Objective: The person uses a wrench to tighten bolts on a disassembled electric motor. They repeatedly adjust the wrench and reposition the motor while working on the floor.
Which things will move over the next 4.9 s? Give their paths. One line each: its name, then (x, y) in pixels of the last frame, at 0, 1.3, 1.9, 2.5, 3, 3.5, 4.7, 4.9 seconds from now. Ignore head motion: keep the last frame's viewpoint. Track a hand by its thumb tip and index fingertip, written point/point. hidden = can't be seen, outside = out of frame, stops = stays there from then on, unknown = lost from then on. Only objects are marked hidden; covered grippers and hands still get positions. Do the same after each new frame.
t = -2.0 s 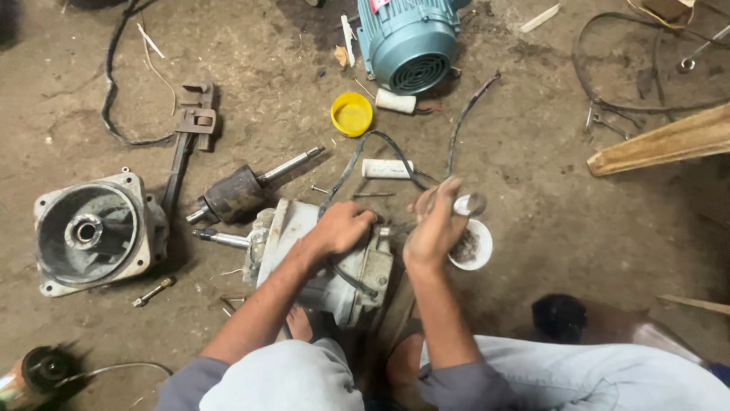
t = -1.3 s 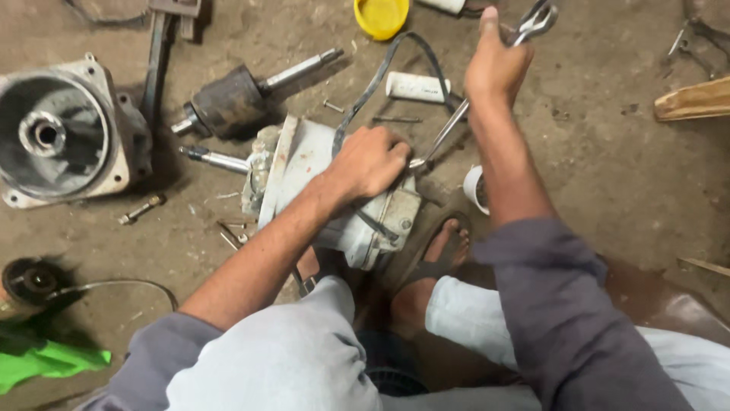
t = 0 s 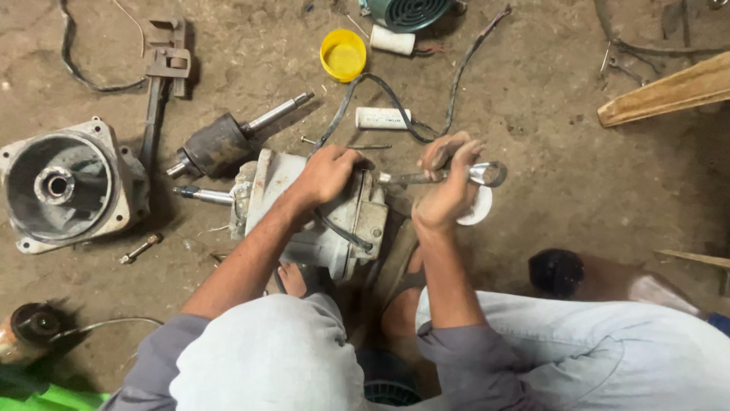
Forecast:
silver socket wrench: (433, 176) (418, 203) (424, 157) (411, 147) (447, 189) (412, 217) (428, 188) (433, 175)
grey electric motor with black cable: (310, 213) (316, 210) (312, 218) (316, 228) (315, 221) (308, 213) (311, 211) (305, 214)
left hand: (356, 159)/(366, 166) (355, 127)/(363, 147) (365, 163)/(358, 172) (380, 190)/(371, 198) (365, 170)/(368, 170) (360, 167)/(364, 165) (361, 189)/(365, 182) (358, 185)/(360, 178)
right hand: (475, 145)/(441, 161) (462, 195)/(430, 203) (453, 90)/(436, 116) (400, 101)/(405, 121) (494, 143)/(471, 166) (420, 193)/(400, 205) (429, 151)/(410, 171) (429, 138)/(406, 160)

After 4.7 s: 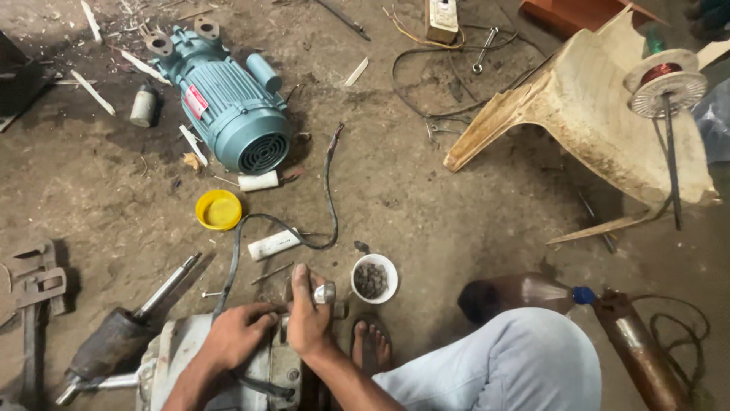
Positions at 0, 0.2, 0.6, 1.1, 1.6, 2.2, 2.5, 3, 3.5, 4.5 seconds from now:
silver socket wrench: (315, 297) (312, 286) (316, 300) (325, 314) (327, 311) (330, 284) (351, 297) (328, 335) (321, 359) (328, 355)
grey electric motor with black cable: (228, 365) (223, 371) (222, 346) (229, 379) (219, 352) (252, 316) (227, 315) (222, 317) (209, 316) (224, 307)
left hand: (269, 320)/(274, 310) (266, 317)/(269, 308) (256, 361)/(249, 335) (235, 376)/(237, 344) (218, 297)/(217, 286) (238, 252)/(232, 247) (212, 238)/(199, 242) (207, 248)/(191, 253) (203, 277)/(172, 279) (222, 262)/(195, 252)
right hand: (302, 267)/(293, 290) (294, 260)/(284, 284) (306, 266)/(302, 288) (307, 303)/(315, 309) (298, 278)/(299, 294) (307, 255)/(318, 265) (331, 273)/(340, 284) (334, 319)/(324, 329) (314, 370)/(317, 376) (328, 371)/(331, 365)

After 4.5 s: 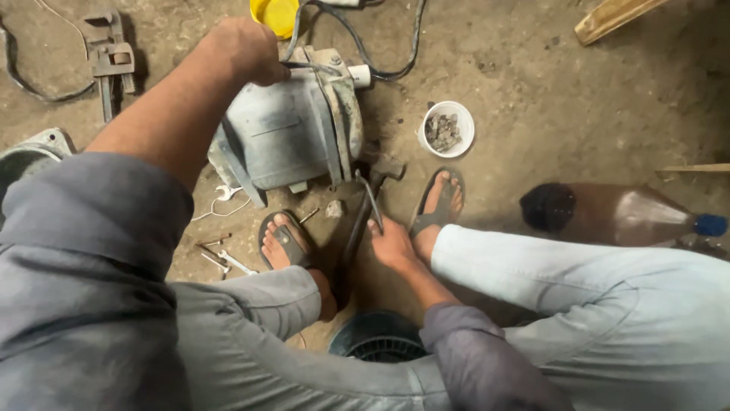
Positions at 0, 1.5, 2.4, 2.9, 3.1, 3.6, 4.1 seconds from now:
silver socket wrench: (374, 208) (396, 187) (369, 163) (397, 160) (389, 207) (378, 209) (378, 203)
right hand: (371, 221)/(374, 217) (384, 192)/(396, 201) (381, 160)/(379, 150) (411, 180)/(412, 173) (396, 225)/(406, 193) (374, 239)/(383, 216) (382, 230)/(387, 204)

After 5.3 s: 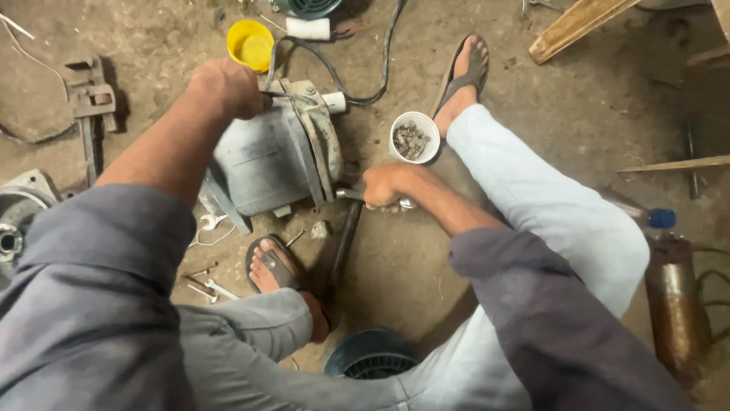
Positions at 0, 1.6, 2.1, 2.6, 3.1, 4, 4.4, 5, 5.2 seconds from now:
silver socket wrench: (374, 198) (375, 188) (395, 207) (377, 227) (400, 188) (380, 232) (377, 228) (376, 193) (370, 187)
grey electric motor with black cable: (271, 154) (284, 157) (302, 147) (321, 136) (328, 127) (304, 148) (299, 154) (283, 158) (274, 160)
right hand: (376, 202)/(388, 208) (367, 198)/(383, 197) (411, 230)/(410, 213) (371, 249)/(374, 224) (393, 189)/(402, 191) (373, 248)/(382, 231) (379, 251)/(385, 235) (372, 202)/(381, 201) (383, 192)/(385, 188)

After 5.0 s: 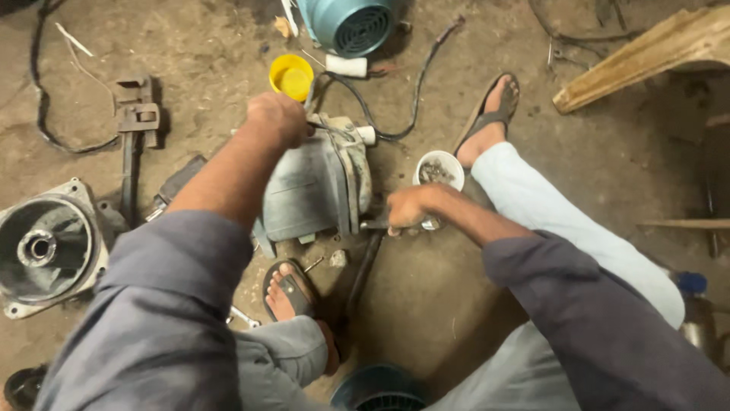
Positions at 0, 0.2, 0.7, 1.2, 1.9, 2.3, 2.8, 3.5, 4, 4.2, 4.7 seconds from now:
silver socket wrench: (397, 225) (391, 219) (385, 253) (369, 263) (402, 229) (399, 248) (392, 257) (399, 252) (403, 232) (410, 228) (405, 237)
grey electric motor with black cable: (310, 185) (301, 186) (284, 187) (283, 184) (299, 184) (309, 184) (311, 183) (316, 180) stops
left hand: (312, 133)/(294, 123) (306, 134)/(281, 122) (295, 133)/(262, 119) (290, 132)/(260, 118) (304, 132)/(279, 123) (313, 131)/(292, 119) (314, 131)/(293, 119) (317, 129)/(300, 116) stops
right hand: (393, 234)/(401, 234) (404, 225)/(406, 221) (400, 283)/(400, 261) (375, 297)/(380, 268) (400, 245)/(414, 242) (408, 281)/(414, 262) (399, 288)/(402, 267) (398, 269)/(404, 258) (401, 241)/(410, 235) (409, 242)/(418, 240) (419, 260)/(420, 247)

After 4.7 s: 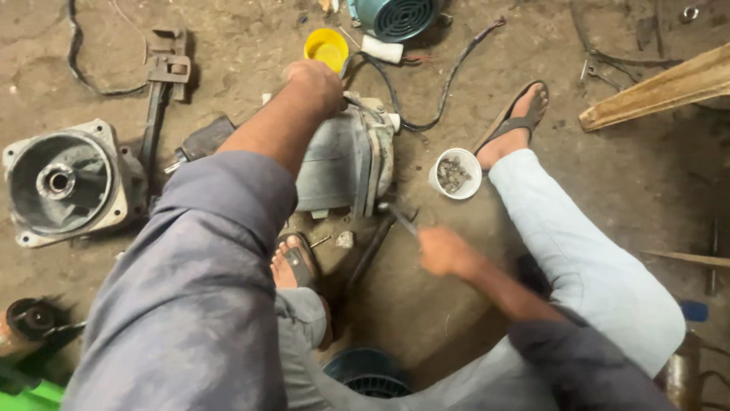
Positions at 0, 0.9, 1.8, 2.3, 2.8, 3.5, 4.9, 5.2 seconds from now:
silver socket wrench: (413, 231) (394, 252) (425, 199) (426, 168) (411, 170) (407, 222) (379, 244) (385, 258)
grey electric motor with black cable: (338, 161) (337, 162) (387, 131) (378, 143) (317, 160) (323, 162) stops
left hand: (343, 106)/(329, 88) (340, 106)/(325, 88) (364, 86)/(350, 76) (357, 94)/(343, 84) (335, 110)/(308, 91) (334, 111)/(311, 91) (326, 106)/(307, 93) (339, 111)/(312, 93)
right hand: (423, 256)/(425, 243) (391, 282)/(403, 253) (424, 204)/(426, 197) (427, 130)/(436, 126) (409, 154)/(423, 162) (402, 212)/(405, 220) (379, 273)/(386, 245) (388, 283)/(389, 266)

